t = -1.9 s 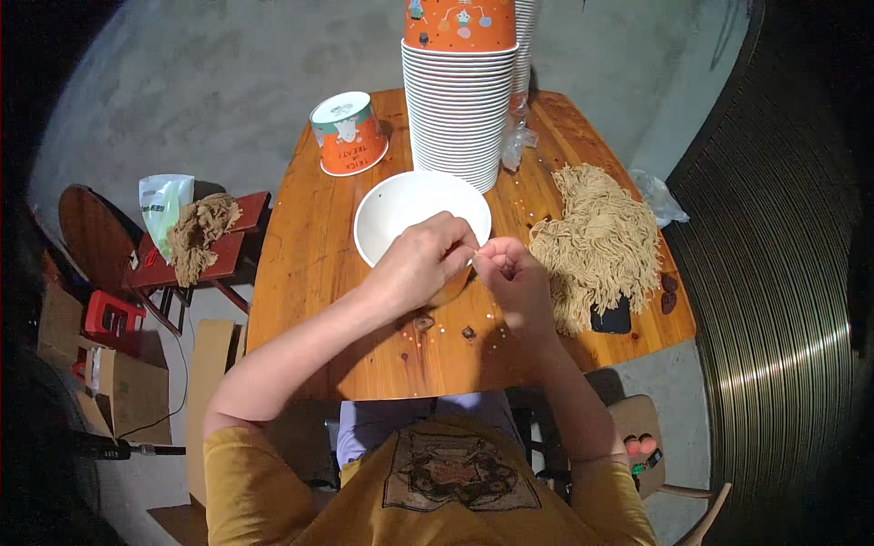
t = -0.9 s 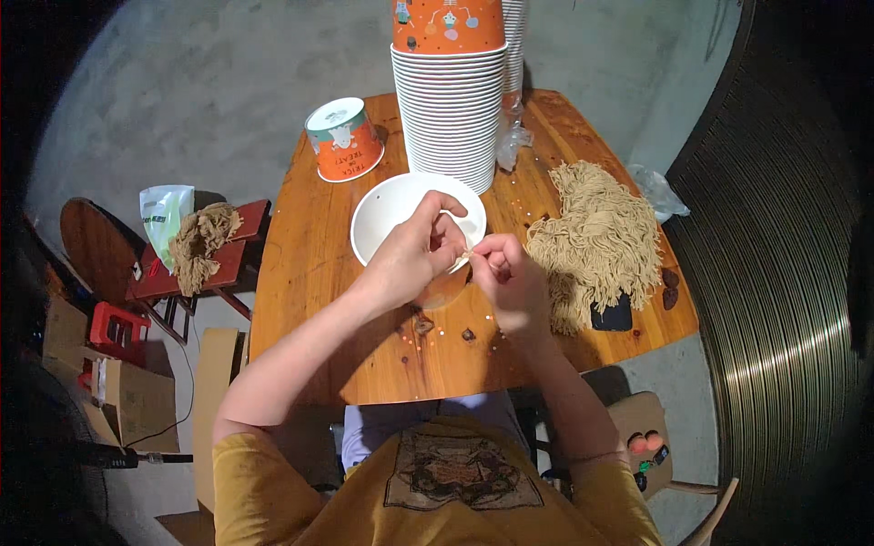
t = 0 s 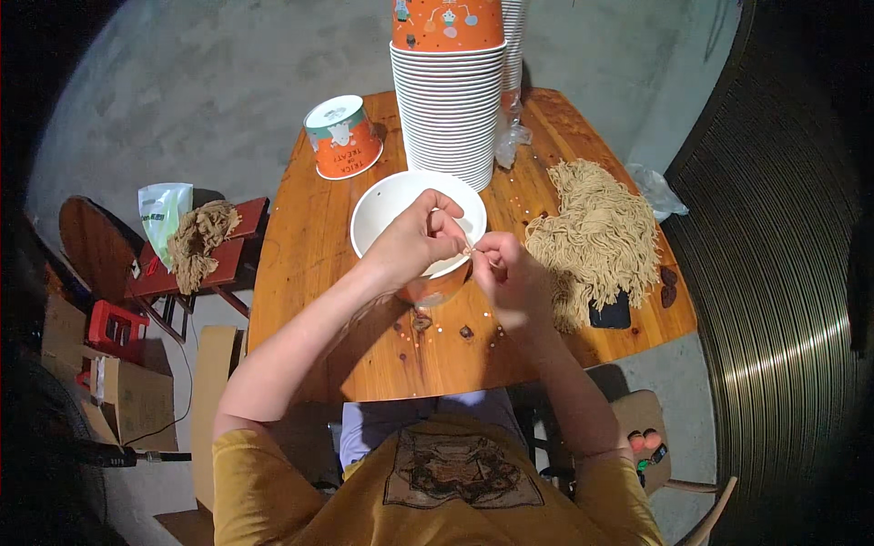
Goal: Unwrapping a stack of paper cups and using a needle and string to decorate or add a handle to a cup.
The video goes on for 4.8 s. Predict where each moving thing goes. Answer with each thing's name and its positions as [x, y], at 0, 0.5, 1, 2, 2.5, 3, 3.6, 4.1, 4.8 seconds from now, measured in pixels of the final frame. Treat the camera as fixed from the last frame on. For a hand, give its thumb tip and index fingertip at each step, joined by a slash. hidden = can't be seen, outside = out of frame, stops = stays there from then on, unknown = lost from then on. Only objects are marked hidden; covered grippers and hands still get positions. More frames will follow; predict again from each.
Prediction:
short beige string: [467, 244] [464, 244] [469, 247] [471, 244] [464, 250] [472, 252] [478, 254] [480, 262] [469, 257]
left hand: [460, 245]/[457, 216] [458, 245]/[453, 217] [458, 248]/[457, 221] [466, 251]/[464, 230] [451, 249]/[447, 246] [453, 248]/[446, 244] [458, 254]/[454, 253] [461, 258]/[452, 257] [463, 250]/[457, 244]
right hand: [474, 259]/[484, 247] [476, 261]/[473, 246] [480, 238]/[480, 254] [476, 237]/[478, 248] [476, 250]/[477, 254] [459, 263]/[470, 248] [480, 265]/[492, 250] stops

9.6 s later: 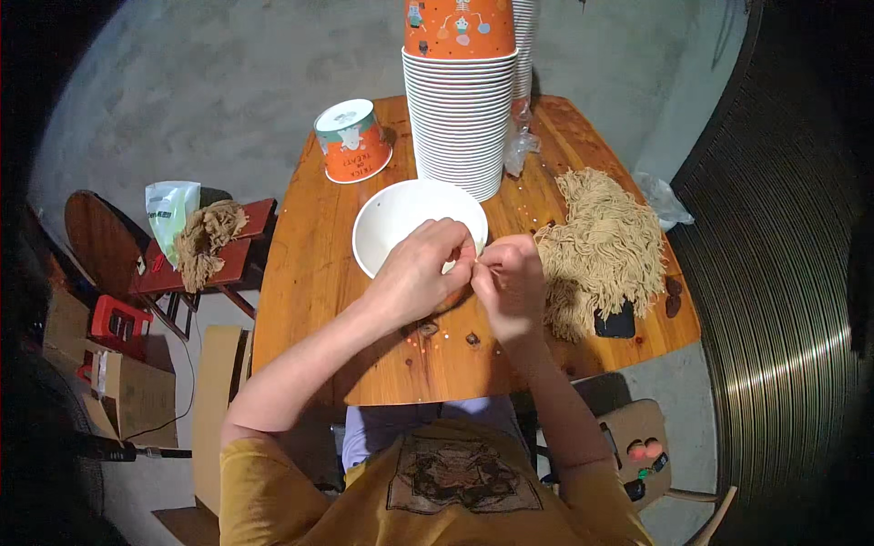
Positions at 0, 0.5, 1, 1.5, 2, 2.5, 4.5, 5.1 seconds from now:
short beige string: [478, 259] [477, 255] [480, 256] [478, 268] [471, 273] [468, 277] [472, 283] [475, 276]
right hand: [477, 268]/[487, 261] [490, 257]/[491, 237] [483, 257]/[489, 253] [493, 275]/[496, 267] [474, 275]/[480, 271] stops

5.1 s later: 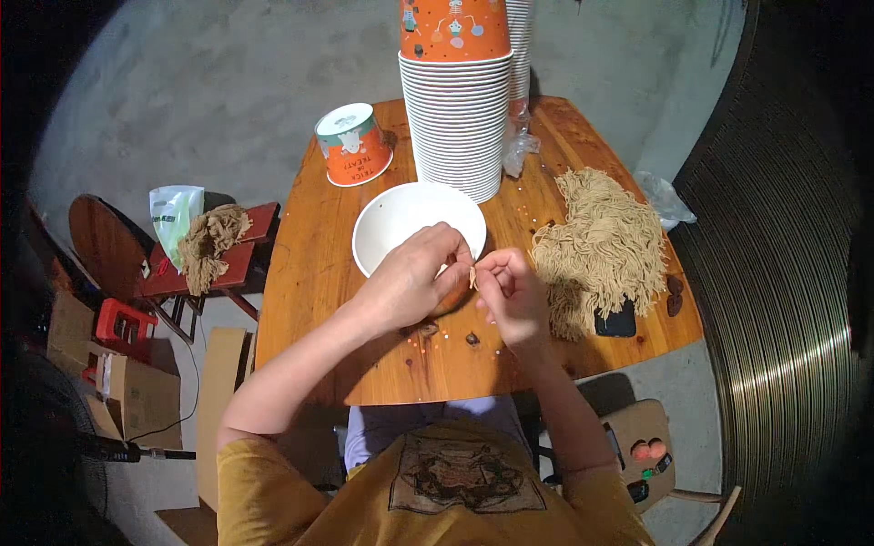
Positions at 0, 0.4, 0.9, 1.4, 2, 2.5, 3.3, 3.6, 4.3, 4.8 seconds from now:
short beige string: [472, 276] [470, 278] [472, 271] [469, 271] [467, 271] [469, 261] [468, 264] [463, 263] [466, 258] [470, 250]
left hand: [461, 273]/[456, 265] [461, 271]/[457, 264] [463, 268]/[456, 262] [462, 262]/[456, 260] [461, 262]/[451, 264] [457, 258]/[451, 260] [455, 263]/[459, 255] [444, 247]/[450, 245] [461, 249]/[466, 248] [471, 262]/[472, 267]
right hand: [476, 275]/[482, 273] [475, 275]/[483, 267] [476, 272]/[478, 273] [472, 273]/[476, 274] [469, 272]/[473, 273] [471, 270]/[476, 270] [485, 269]/[485, 271] [484, 276]/[487, 280] [469, 263]/[476, 271] [472, 241]/[473, 248]

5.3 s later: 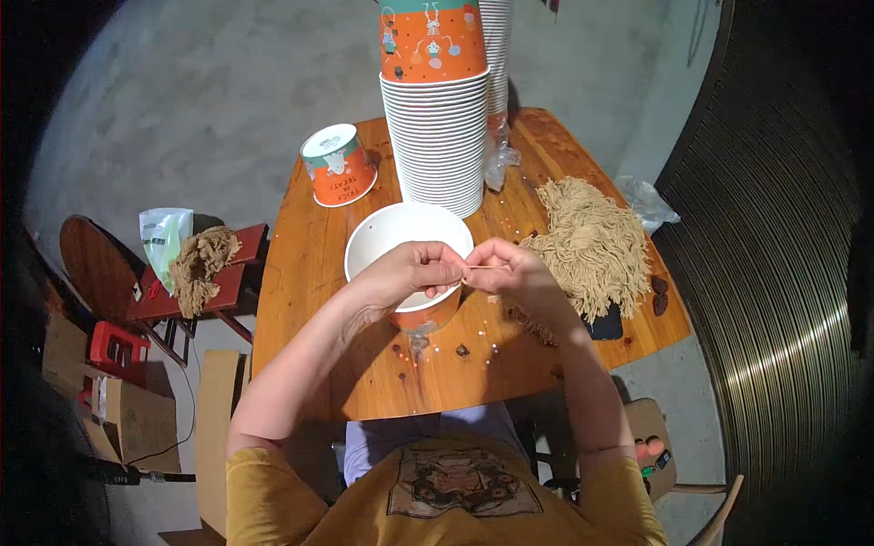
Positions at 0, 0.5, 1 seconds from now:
right hand: [468, 271]/[471, 268] [476, 290]/[479, 289] [466, 291]/[475, 294]

